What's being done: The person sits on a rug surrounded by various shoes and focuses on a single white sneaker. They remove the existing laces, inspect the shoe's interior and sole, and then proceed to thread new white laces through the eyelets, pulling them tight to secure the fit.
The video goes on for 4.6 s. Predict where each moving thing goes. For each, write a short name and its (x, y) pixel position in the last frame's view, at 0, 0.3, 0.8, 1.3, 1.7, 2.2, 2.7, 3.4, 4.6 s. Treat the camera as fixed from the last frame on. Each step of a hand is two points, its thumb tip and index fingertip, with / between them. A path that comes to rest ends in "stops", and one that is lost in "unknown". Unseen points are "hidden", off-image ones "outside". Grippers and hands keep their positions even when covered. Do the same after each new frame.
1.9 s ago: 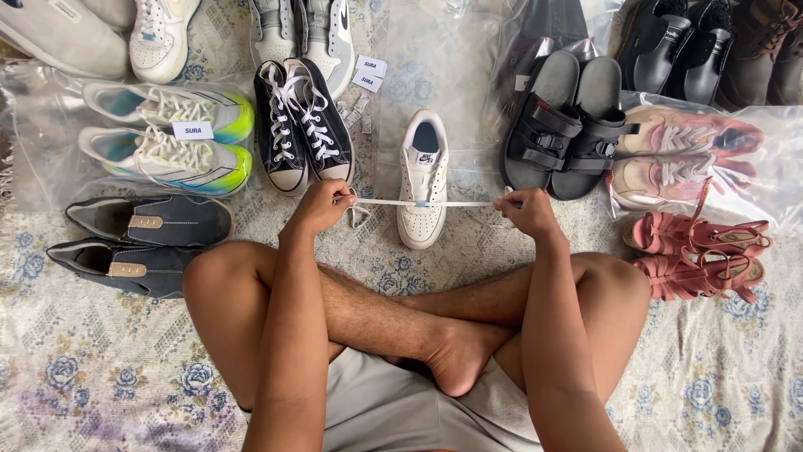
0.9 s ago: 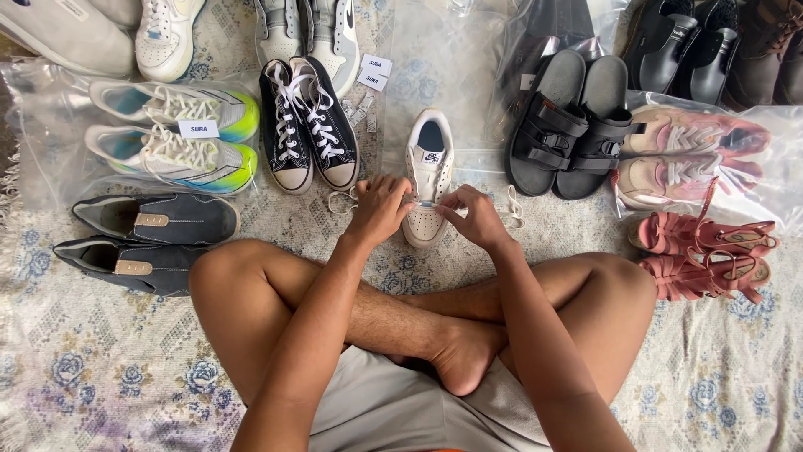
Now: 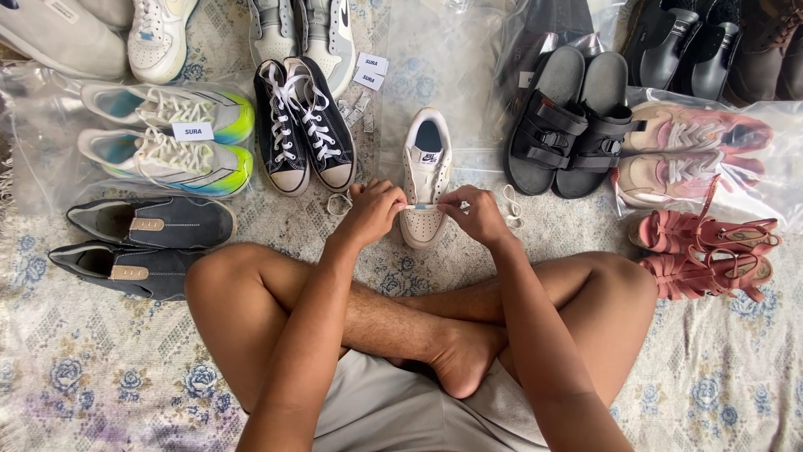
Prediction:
white shoelace with small blue tag: (423, 207) (424, 205) (425, 205) (425, 207) (429, 207) (420, 190) (413, 192) (373, 183) (411, 198)
left hand: (403, 207)/(400, 207) (406, 202)/(402, 202) (405, 205)/(400, 202) (404, 209)/(403, 194) (424, 207)/(421, 201) (415, 191)/(420, 183) (406, 187)/(410, 178) (321, 141)/(322, 130) (374, 175)/(370, 165)
right hand: (440, 209)/(441, 204) (443, 208)/(446, 204) (447, 210)/(450, 209) (447, 211)/(448, 212) (442, 208)/(440, 214) (427, 200)/(427, 204) (415, 205)/(411, 208) (425, 215)/(421, 226) (464, 204)/(457, 214)

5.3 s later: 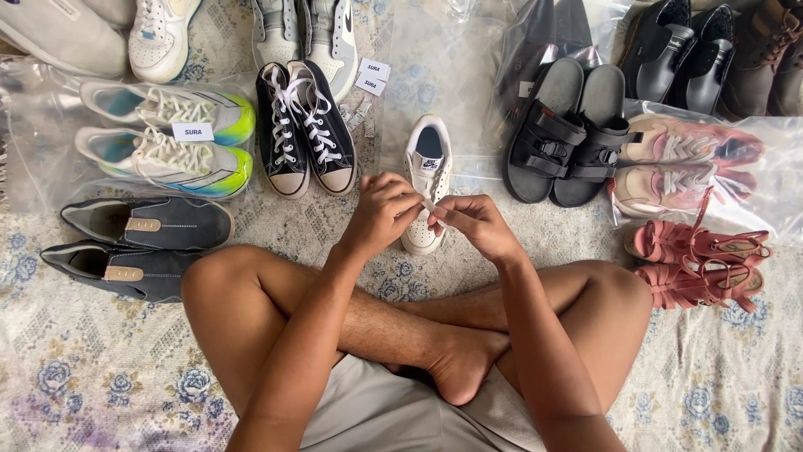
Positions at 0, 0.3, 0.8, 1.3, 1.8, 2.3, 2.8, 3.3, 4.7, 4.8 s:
white shoelace with small blue tag: (427, 206) (420, 197) (405, 189) (403, 190) (408, 188) (386, 195) stops
left hand: (420, 202)/(422, 202) (402, 183)/(404, 184) (366, 165)/(369, 162) (352, 160)/(355, 157) (356, 162)/(357, 159) (434, 207)/(429, 223) (430, 211)/(431, 209) (439, 231)/(439, 212) (438, 227)/(438, 222) (435, 222)/(434, 216)
right hand: (439, 211)/(432, 223) (439, 208)/(432, 223) (446, 215)/(442, 227) (458, 224)/(454, 236) (463, 227)/(459, 238) (448, 196)/(440, 201) (450, 191)/(442, 196) (448, 191)/(441, 196) (455, 186)/(447, 192) (454, 183)/(450, 192)

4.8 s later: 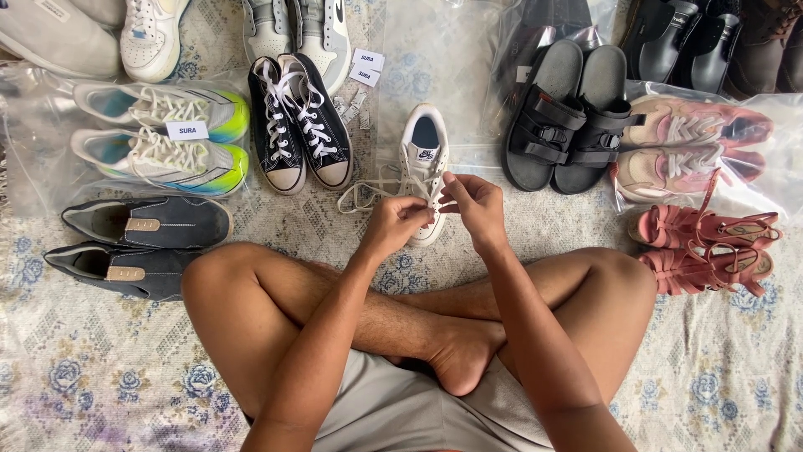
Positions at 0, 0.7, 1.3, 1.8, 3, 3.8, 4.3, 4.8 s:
white shoelace with small blue tag: (383, 191) (384, 190) (387, 189) (398, 188) (385, 188) (383, 187) (411, 193) (419, 197)
left hand: (431, 216)/(430, 210) (421, 199)/(420, 196) (425, 203)/(423, 193) (426, 202)/(424, 191) (424, 199)/(424, 193) (420, 190)/(425, 197) (384, 172)/(393, 169) (331, 158)/(339, 151)
right hand: (449, 175)/(445, 185) (432, 208)/(430, 207) (433, 212)/(432, 210) (432, 213)/(430, 209) (425, 208)/(423, 205) (426, 205)/(420, 205) (447, 215)/(441, 215) (518, 233)/(507, 232)

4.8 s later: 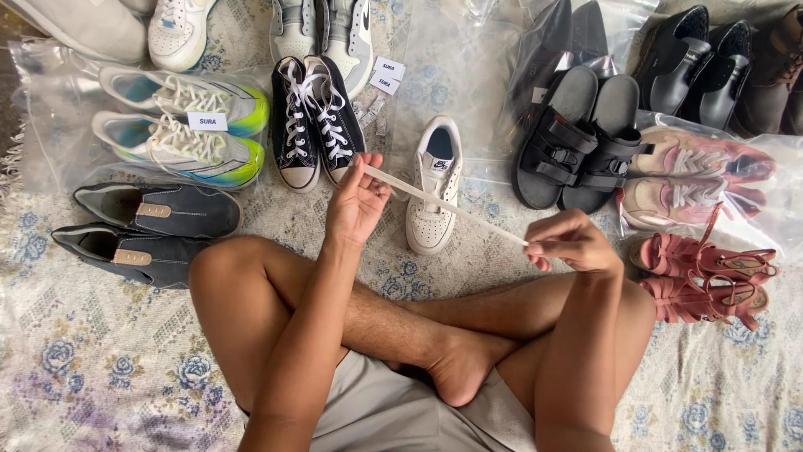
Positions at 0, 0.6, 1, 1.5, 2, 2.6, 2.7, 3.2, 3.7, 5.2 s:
white shoelace with small blue tag: (439, 203) (473, 198) (448, 192) (430, 180) (429, 180) (414, 190) (412, 190) (403, 187) (399, 190) (426, 212)
left hand: (357, 159)/(364, 152) (339, 158)/(347, 153) (362, 157)/(369, 153) (425, 183)/(430, 177) (421, 177)/(430, 176) (391, 167)/(399, 161) (391, 168)/(399, 162) (369, 161)/(375, 154) (362, 156)/(371, 151) (396, 179)/(398, 185)
right hand: (534, 246)/(522, 245) (633, 248)/(628, 252) (537, 192)/(531, 190) (445, 192)/(438, 194) (433, 193)/(433, 197) (439, 206)/(440, 208) (439, 208)/(440, 211) (445, 210)/(446, 213) (435, 213)/(436, 214) (456, 220)/(459, 224)

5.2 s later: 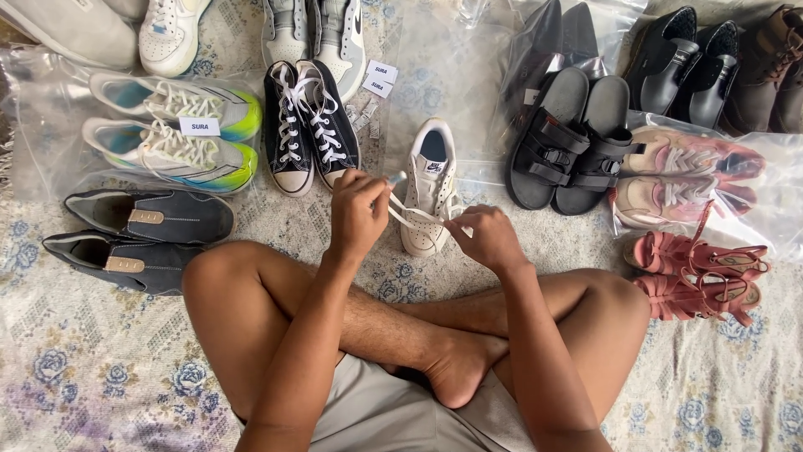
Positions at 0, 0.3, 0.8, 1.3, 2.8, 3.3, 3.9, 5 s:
white shoelace with small blue tag: (420, 216) (425, 220) (429, 221) (429, 225) (425, 216) (413, 211) (427, 227) (434, 248)
left hand: (389, 184)/(391, 190) (407, 200)/(408, 203) (420, 216)/(419, 220) (421, 226)/(423, 238) (420, 189)/(426, 207) (411, 192)/(415, 190) (425, 217)/(429, 211) (428, 252)/(434, 256)
right hand: (450, 223)/(453, 228) (446, 214)/(446, 195) (434, 218)/(435, 214) (435, 220)/(436, 213) (422, 203)/(412, 225) (416, 212)/(409, 232) (444, 212)/(445, 190) (439, 237)/(431, 234)

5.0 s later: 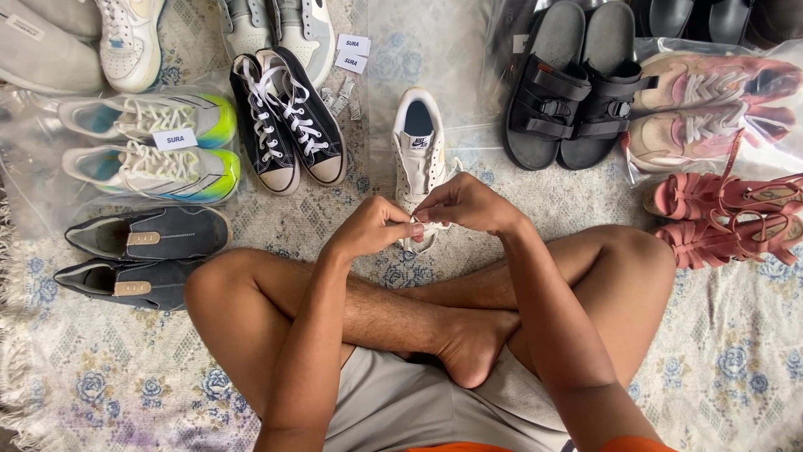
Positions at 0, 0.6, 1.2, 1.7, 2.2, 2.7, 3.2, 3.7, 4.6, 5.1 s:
white shoelace with small blue tag: (420, 229) (420, 232) (418, 223) (418, 223) (418, 220) (415, 218) (415, 215) (423, 199) stops
left hand: (415, 233)/(421, 237) (416, 233)/(422, 236) (409, 216)/(412, 207) (411, 215)/(409, 218) (409, 208)/(412, 210) (403, 200)/(409, 203) (406, 200)/(408, 198) (438, 200)/(425, 198) (433, 209)/(425, 201) (406, 183)/(411, 176)
right hand: (424, 216)/(416, 214) (429, 223)/(414, 221) (425, 210)/(416, 204) (423, 207)/(415, 201) (423, 204)/(415, 199) (424, 204)/(416, 199) (425, 203)/(419, 196) (429, 184)/(426, 175) (435, 184)/(429, 177) (427, 191)/(422, 183)

